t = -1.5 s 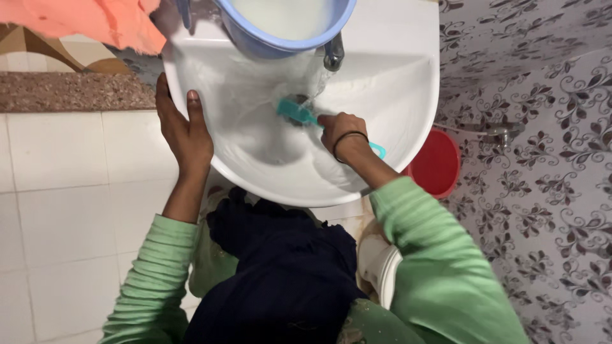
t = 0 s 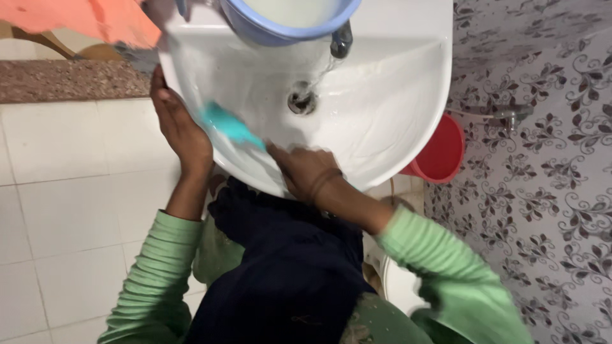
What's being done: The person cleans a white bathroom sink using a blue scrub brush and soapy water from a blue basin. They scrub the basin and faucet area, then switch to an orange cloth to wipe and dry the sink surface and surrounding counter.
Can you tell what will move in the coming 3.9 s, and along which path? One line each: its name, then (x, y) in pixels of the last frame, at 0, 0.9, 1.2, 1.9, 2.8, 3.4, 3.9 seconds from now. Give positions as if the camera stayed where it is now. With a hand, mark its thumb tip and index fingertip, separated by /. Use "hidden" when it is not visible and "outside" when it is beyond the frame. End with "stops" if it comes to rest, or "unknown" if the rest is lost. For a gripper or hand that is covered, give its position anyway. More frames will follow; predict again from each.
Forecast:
turquoise scrub brush: (260, 144) (406, 169) (348, 193) (385, 160) (268, 110) (362, 80) (361, 85)
left hand: (164, 94)/(162, 67) (172, 95)/(161, 67) (181, 95)/(171, 72) (176, 89)/(165, 66) stops
right hand: (288, 177)/(273, 145) (412, 180)/(396, 163) (367, 206)/(347, 183) (389, 176)/(367, 160) (277, 121)/(272, 109) (368, 81)/(370, 77) (359, 87)/(365, 86)

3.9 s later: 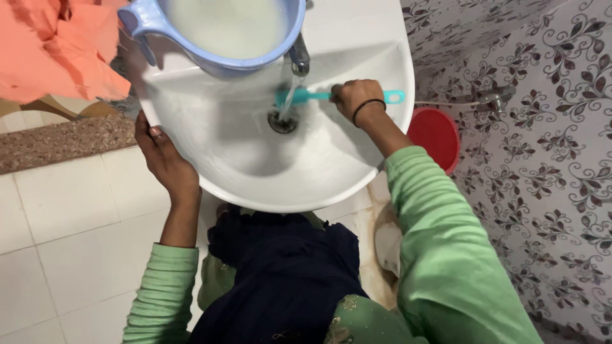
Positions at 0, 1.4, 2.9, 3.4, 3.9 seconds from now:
turquoise scrub brush: (330, 97) (332, 70) (231, 124) (282, 101) (269, 122)
right hand: (328, 99)/(334, 97) (342, 59)/(338, 53) (256, 140)/(230, 127) (299, 108)/(287, 97) (274, 125)/(275, 122)

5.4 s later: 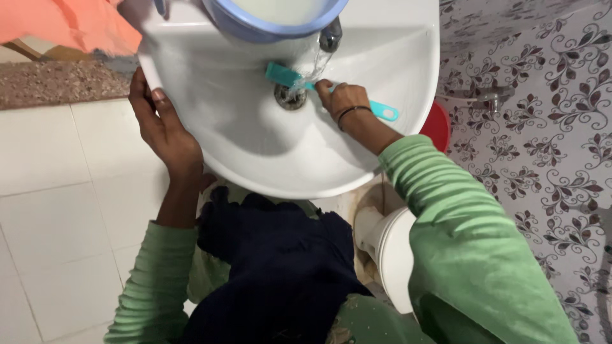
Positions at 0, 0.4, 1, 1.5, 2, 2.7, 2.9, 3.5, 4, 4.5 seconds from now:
turquoise scrub brush: (320, 88) (368, 157) (312, 116) (303, 135) (290, 141) (228, 103) (309, 94) (309, 176) (413, 79) (346, 110)
left hand: (157, 93)/(143, 67) (149, 90)/(137, 64) (147, 94)/(137, 69) (143, 96)/(131, 68) (138, 94)/(130, 65) (136, 96)/(130, 65) (136, 92)/(129, 66) (134, 93)/(129, 64) (148, 98)/(137, 72) (156, 92)/(149, 65)
right hand: (330, 99)/(326, 84) (360, 167)/(362, 155) (312, 124)/(318, 120) (304, 144)/(310, 134) (298, 148)/(307, 139) (250, 130)/(251, 111) (312, 107)/(315, 99) (315, 187)/(326, 176) (409, 109)/(414, 89) (340, 117)/(351, 111)

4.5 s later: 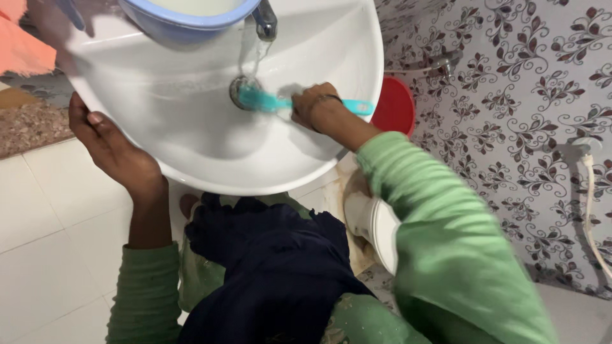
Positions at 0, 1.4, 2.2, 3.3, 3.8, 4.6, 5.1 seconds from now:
turquoise scrub brush: (296, 103) (350, 130) (370, 30) (246, 95) (333, 17) (314, 47) (282, 60)
left hand: (92, 117)/(81, 92) (98, 120)/(90, 95) (118, 110)/(105, 74) (94, 101)/(92, 85) (103, 102)/(94, 85) (86, 109)/(83, 91) (85, 109)/(88, 91)
right hand: (292, 111)/(302, 104) (358, 143)/(356, 138) (407, 58)/(408, 47) (247, 96)/(252, 91) (333, 24)/(350, 19) (300, 54)/(316, 46) (273, 72)/(293, 66)

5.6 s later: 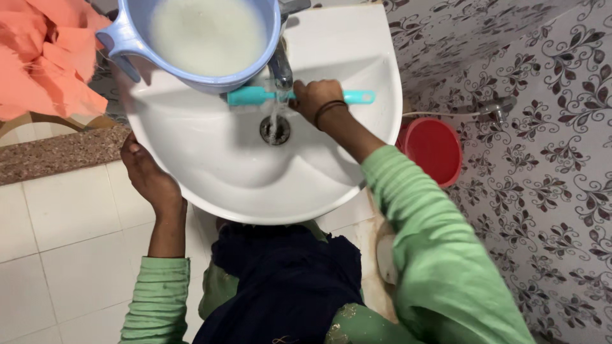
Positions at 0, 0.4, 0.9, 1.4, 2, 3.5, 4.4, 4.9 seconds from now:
turquoise scrub brush: (295, 96) (287, 187) (380, 111) (398, 110) (365, 104) (290, 146) (303, 175) (319, 163)
left hand: (135, 145)/(142, 132) (136, 145)/(141, 129) (138, 141)/(148, 126) (138, 146)/(145, 127) (137, 143)/(146, 132) (150, 142)/(135, 132) (166, 146)/(149, 131) (200, 157)/(192, 143)
right hand: (288, 106)/(306, 100) (303, 192)/(302, 183) (378, 126)/(384, 114) (399, 121)/(405, 115) (363, 111)/(373, 107) (290, 142)/(296, 145) (312, 195)/(303, 169) (323, 187)/(318, 174)

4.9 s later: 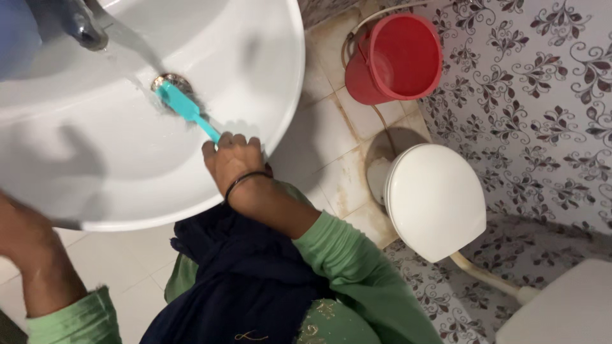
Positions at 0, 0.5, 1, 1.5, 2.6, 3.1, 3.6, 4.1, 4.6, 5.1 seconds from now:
turquoise scrub brush: (211, 133) (182, 136) (188, 142) outside (195, 126) (208, 118) (141, 5) outside outside outside
chrome tap: (84, 25) outside outside outside outside outside stops
left hand: (31, 167)/(12, 152) (124, 1)/outside outside outside outside outside outside outside outside outside
right hand: (223, 161)/(215, 146) (209, 150)/(189, 137) (223, 147)/(197, 142) outside (225, 129)/(209, 117) (247, 134)/(227, 114) (244, 58)/(203, 4) outside outside (9, 156)/outside

